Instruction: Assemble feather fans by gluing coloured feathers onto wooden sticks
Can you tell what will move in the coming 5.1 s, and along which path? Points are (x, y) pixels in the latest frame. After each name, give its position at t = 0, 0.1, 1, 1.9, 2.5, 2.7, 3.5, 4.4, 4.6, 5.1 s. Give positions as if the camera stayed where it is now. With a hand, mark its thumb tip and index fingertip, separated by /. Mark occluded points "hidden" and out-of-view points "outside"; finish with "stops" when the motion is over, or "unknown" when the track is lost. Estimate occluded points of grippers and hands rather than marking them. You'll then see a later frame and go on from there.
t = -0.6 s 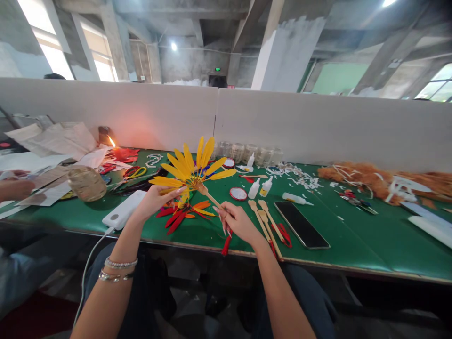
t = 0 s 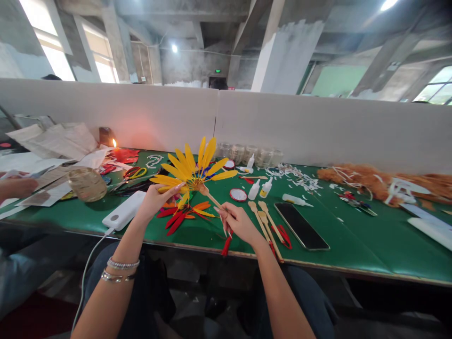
yellow feather fan with wooden handle: (198, 177) (199, 177) (216, 169) (215, 169) (233, 164) (245, 163) (221, 166) (202, 174) stops
single yellow feather: (203, 213) (203, 213) (207, 214) (206, 202) (215, 215) (208, 211) (185, 192) (178, 191) stops
left hand: (182, 186)/(178, 197) (179, 183)/(178, 193) (212, 209)/(195, 212) (209, 204)/(203, 203) (215, 219)/(213, 221) (214, 215)/(204, 204) (198, 189)/(200, 198) (188, 187)/(191, 194) (188, 187)/(191, 195) (186, 187)/(187, 196)
right hand: (218, 209)/(225, 220) (219, 209)/(226, 220) (227, 201)/(227, 209) (226, 202)/(227, 210) (222, 202)/(232, 208) (227, 199)/(236, 205) (224, 201)/(223, 209) (212, 207)/(212, 215) stops

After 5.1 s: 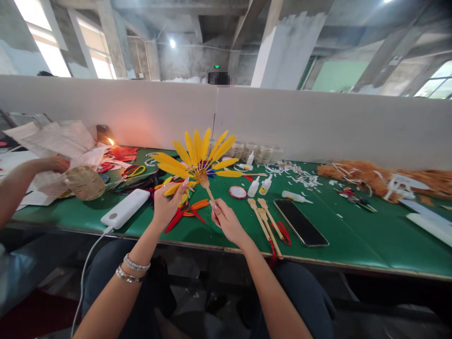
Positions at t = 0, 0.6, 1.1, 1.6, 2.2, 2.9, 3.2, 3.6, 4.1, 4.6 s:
yellow feather fan with wooden handle: (201, 171) (199, 172) (199, 173) (197, 174) (197, 175) (191, 178) (192, 178) (194, 178) (196, 178) (202, 172)
single yellow feather: (174, 188) (171, 188) (171, 188) (170, 192) (173, 191) (163, 196) (163, 196) hidden hidden hidden
left hand: (184, 184)/(186, 194) (181, 184)/(183, 194) (183, 184)/(184, 194) (185, 182)/(187, 195) (191, 188)/(189, 200) (188, 185)/(190, 198) (188, 183)/(189, 199) (176, 177)/(176, 178) (172, 179)/(172, 177) (128, 168)/(160, 167)
right hand: (213, 204)/(213, 213) (213, 204)/(212, 213) (213, 205)/(214, 215) (212, 205)/(216, 215) (212, 205)/(216, 215) (206, 210)/(212, 219) (206, 211)/(212, 219) (209, 209)/(215, 217) (210, 208)/(217, 217) (215, 204)/(218, 214)

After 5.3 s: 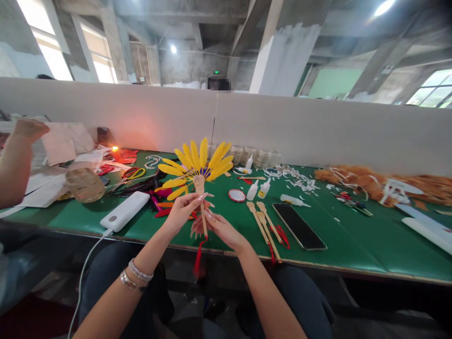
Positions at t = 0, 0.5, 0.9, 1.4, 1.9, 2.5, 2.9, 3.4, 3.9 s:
yellow feather fan with wooden handle: (198, 179) (218, 195) (219, 199) (216, 198) (215, 196) (217, 199) (217, 199) (210, 191) (204, 181)
left hand: (206, 197)/(209, 198) (219, 219)/(221, 223) (219, 226)/(221, 224) (218, 222)/(216, 218) (218, 220)/(215, 217) (220, 224)/(218, 220) (220, 223)/(218, 219) (215, 213)/(213, 211) (197, 193)/(198, 196)
right hand: (206, 213)/(199, 220) (230, 199)/(229, 199) (228, 202)/(226, 211) (225, 205)/(223, 218) (230, 202)/(224, 218) (224, 204)/(218, 203) (225, 204)/(219, 203) (216, 209)/(215, 210) (204, 218)/(206, 231)

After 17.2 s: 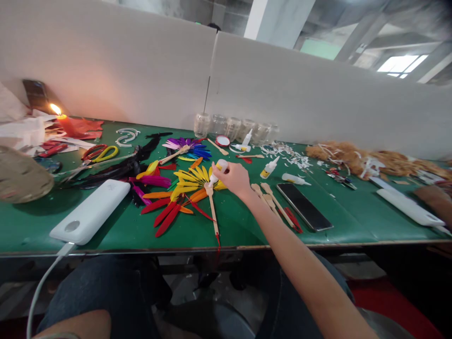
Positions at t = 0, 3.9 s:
small white glue bottle: (218, 171) (240, 158)
right hand: (213, 166)/(225, 177) (247, 154)/(238, 152)

